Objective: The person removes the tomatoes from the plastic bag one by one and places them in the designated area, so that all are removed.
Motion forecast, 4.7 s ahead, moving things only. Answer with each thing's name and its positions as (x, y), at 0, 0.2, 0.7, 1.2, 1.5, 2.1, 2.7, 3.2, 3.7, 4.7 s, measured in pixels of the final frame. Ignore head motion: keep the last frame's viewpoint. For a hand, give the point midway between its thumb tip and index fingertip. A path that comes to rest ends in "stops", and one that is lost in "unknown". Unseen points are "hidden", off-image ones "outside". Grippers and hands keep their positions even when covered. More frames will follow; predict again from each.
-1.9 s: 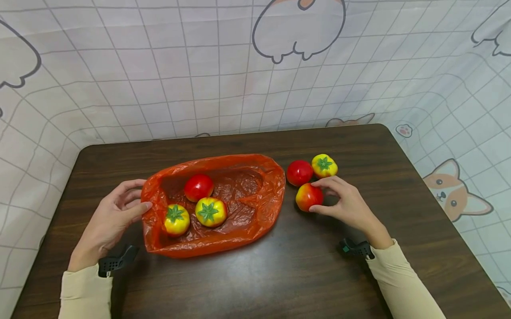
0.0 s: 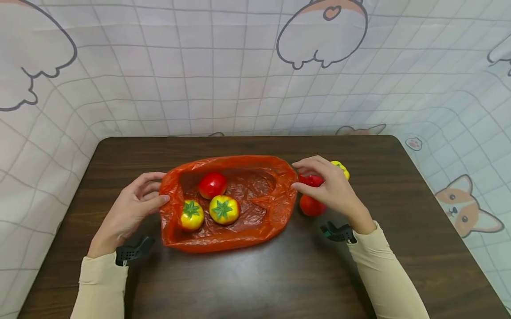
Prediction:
yellow tomato with green stem: (224, 209) (224, 209) (224, 209) (224, 209) (224, 209) (224, 209) (225, 209) (225, 209) (225, 207) (234, 195)
right hand: (291, 178) (282, 175) (260, 173) (238, 183) (232, 191) (228, 202) (227, 207) (227, 208) (228, 206) (237, 194)

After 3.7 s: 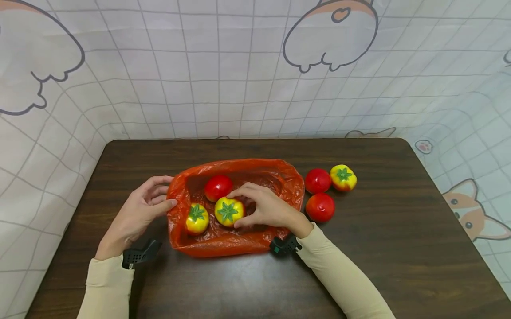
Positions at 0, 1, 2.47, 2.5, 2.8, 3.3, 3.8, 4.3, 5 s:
yellow tomato with green stem: (229, 211) (237, 200) (293, 184) (294, 184) (307, 184) (329, 187) (341, 191) (350, 195) (351, 204)
right hand: (232, 210) (241, 199) (294, 185) (295, 185) (307, 186) (328, 188) (340, 191) (350, 196) (349, 204)

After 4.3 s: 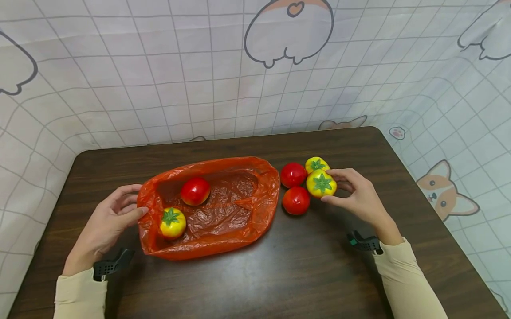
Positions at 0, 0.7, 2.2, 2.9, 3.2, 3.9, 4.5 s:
yellow tomato with green stem: (321, 184) (323, 193) (321, 198) stops
right hand: (322, 185) (323, 193) (309, 173) (260, 165) (239, 165) (203, 183) (196, 184)

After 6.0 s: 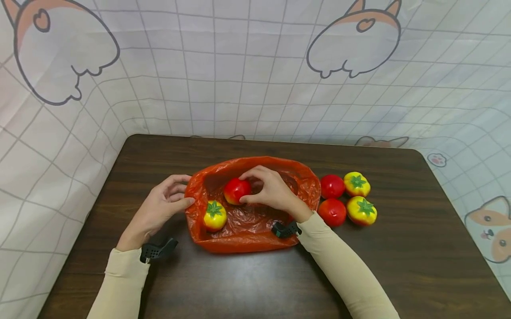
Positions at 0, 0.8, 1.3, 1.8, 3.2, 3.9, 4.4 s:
red and yellow tomato: (237, 191) (252, 189) (271, 186) (301, 176) (378, 172) (390, 184) (388, 188)
right hand: (240, 189) (256, 188) (274, 185) (304, 176) (376, 173) (386, 184) (385, 187)

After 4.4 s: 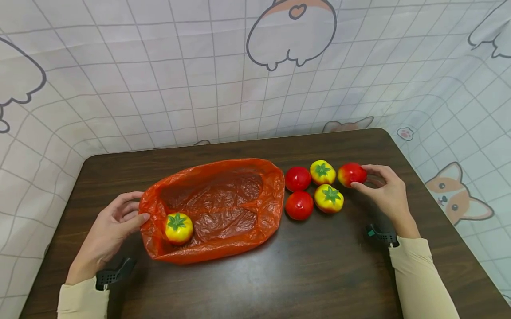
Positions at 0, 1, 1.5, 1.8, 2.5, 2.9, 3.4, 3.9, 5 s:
right hand: (353, 174) (356, 173) (338, 161) (310, 159) (247, 169) (222, 178) (198, 196) (187, 213) (183, 222)

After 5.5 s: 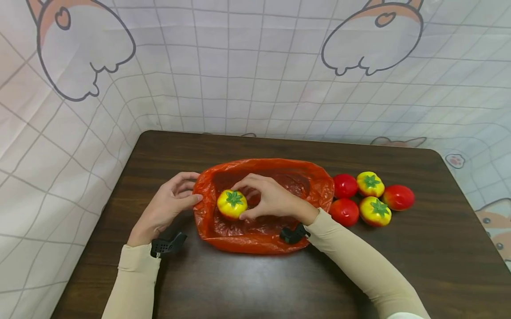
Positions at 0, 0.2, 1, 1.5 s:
yellow tomato with green stem: (232, 205) (235, 201) (265, 189) (293, 180)
right hand: (236, 203) (240, 200) (269, 187) (296, 181)

